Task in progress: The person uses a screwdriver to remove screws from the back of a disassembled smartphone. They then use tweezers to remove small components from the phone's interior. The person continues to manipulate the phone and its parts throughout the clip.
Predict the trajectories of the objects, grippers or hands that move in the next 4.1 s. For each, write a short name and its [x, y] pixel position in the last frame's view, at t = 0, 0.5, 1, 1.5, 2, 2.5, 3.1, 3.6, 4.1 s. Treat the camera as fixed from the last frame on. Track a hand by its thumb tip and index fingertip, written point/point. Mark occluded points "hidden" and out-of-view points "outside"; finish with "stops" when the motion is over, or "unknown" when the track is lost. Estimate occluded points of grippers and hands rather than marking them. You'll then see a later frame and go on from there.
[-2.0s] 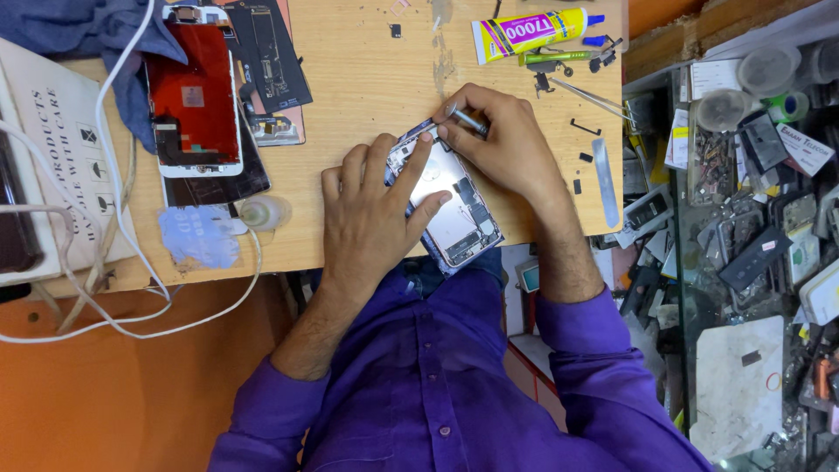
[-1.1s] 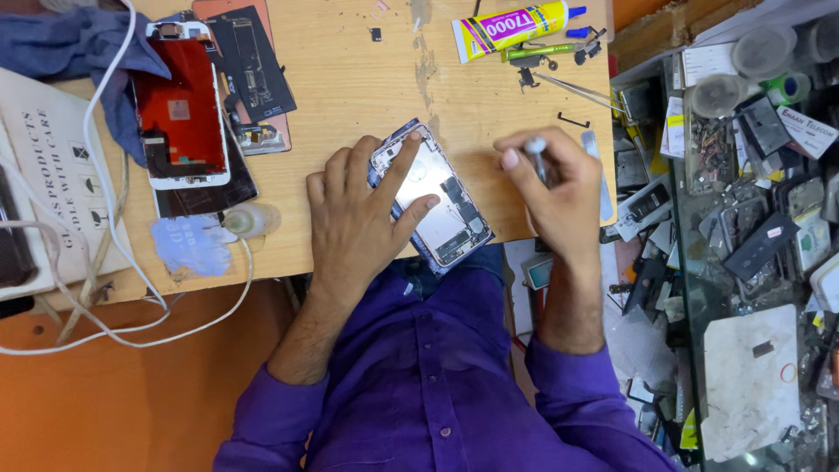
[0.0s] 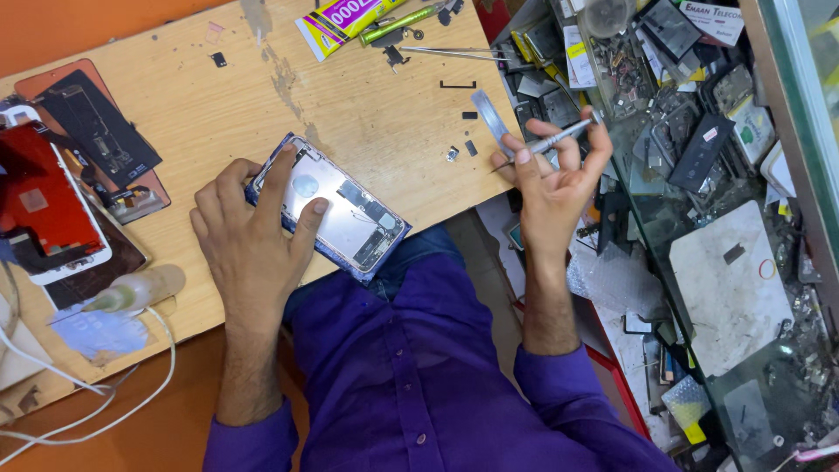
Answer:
silver precision screwdriver: [548, 142] [522, 138] [523, 137] [519, 136] [526, 148] [473, 166] [339, 149] [310, 167] [332, 148]
left hand: [324, 205]/[289, 154] [324, 203]/[287, 153] [321, 201]/[285, 154] [320, 201]/[284, 153] [320, 201]/[284, 153] [320, 205]/[280, 157] [322, 222]/[276, 178] [320, 219]/[271, 178] [314, 213]/[272, 178]
right hand: [524, 152]/[589, 114] [498, 147]/[571, 113] [501, 146]/[580, 105] [496, 145]/[568, 108] [504, 142]/[504, 126] [468, 171]/[475, 163] [323, 164]/[321, 148] [308, 176]/[292, 161] [306, 163]/[301, 147]

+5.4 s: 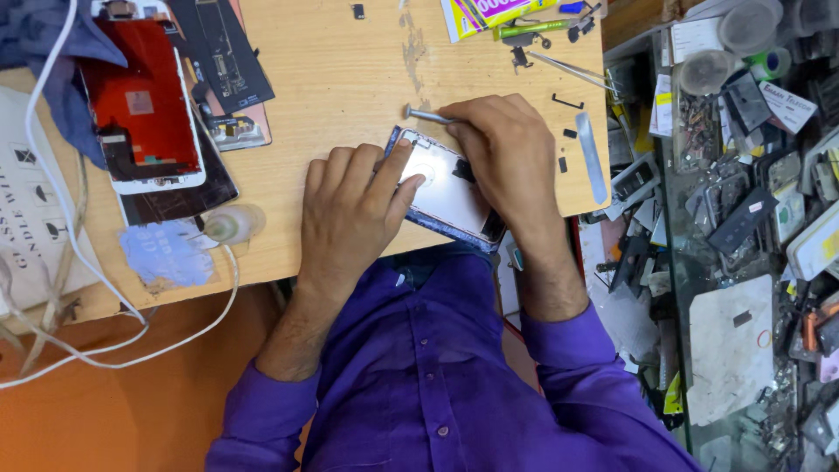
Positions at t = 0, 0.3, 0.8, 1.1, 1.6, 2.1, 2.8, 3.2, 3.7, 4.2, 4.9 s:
opened smartphone housing: [446, 190] [459, 190] [460, 190] [457, 192] [438, 186] [435, 185] stops
silver precision screwdriver: [443, 119] [453, 97] stops
metal tweezers: [570, 68] [570, 68] [597, 63] [598, 120] [490, 155] [485, 168] [482, 177] [480, 181] [474, 189] [470, 197] [470, 198]
right hand: [451, 122]/[446, 109] [536, 100]/[541, 82] [623, 74]/[628, 71] [591, 135]/[601, 109] [455, 152]/[474, 142] [448, 156]/[463, 151] [443, 157]/[460, 156] [444, 162]/[457, 161] [436, 166]/[445, 161] [434, 170]/[442, 170] [432, 173]/[441, 169]

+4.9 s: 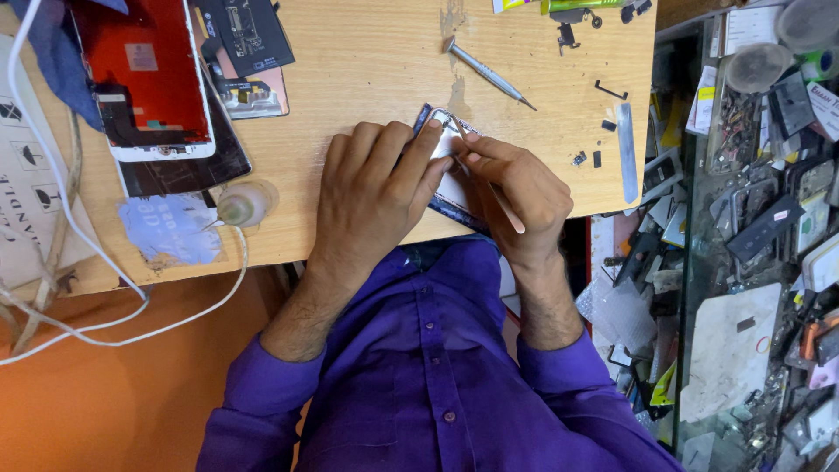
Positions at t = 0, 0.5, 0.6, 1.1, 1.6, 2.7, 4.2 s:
metal tweezers: [494, 191] [496, 195] [496, 196] [497, 198] [511, 188] [523, 172] [512, 176]
right hand: [461, 162]/[474, 160] [470, 170]/[473, 167] [470, 169]/[473, 166] [470, 171]/[474, 171] [478, 169]/[494, 171] [486, 156]/[502, 154] [479, 160]/[499, 162]

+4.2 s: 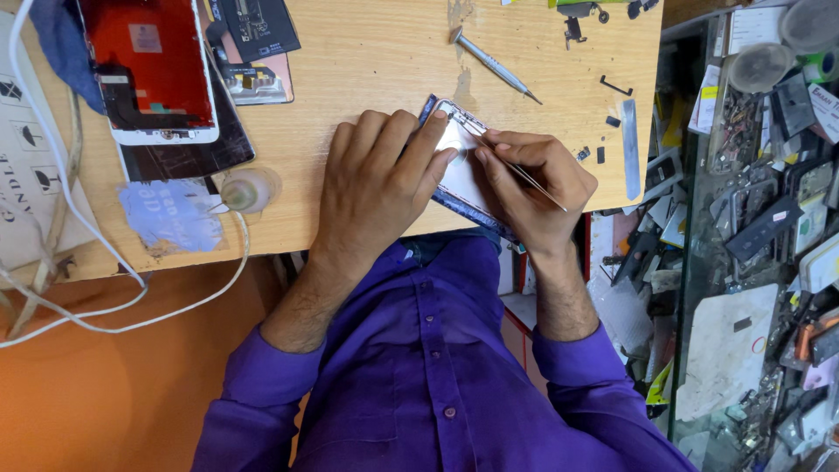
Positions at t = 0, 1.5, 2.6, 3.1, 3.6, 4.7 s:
metal tweezers: [516, 168] [521, 164] [530, 128] stops
right hand: [484, 152]/[505, 154] [487, 147]/[507, 149] [489, 121]/[512, 119] [485, 121]/[504, 115] [482, 122]/[498, 114] [489, 125]/[507, 120]

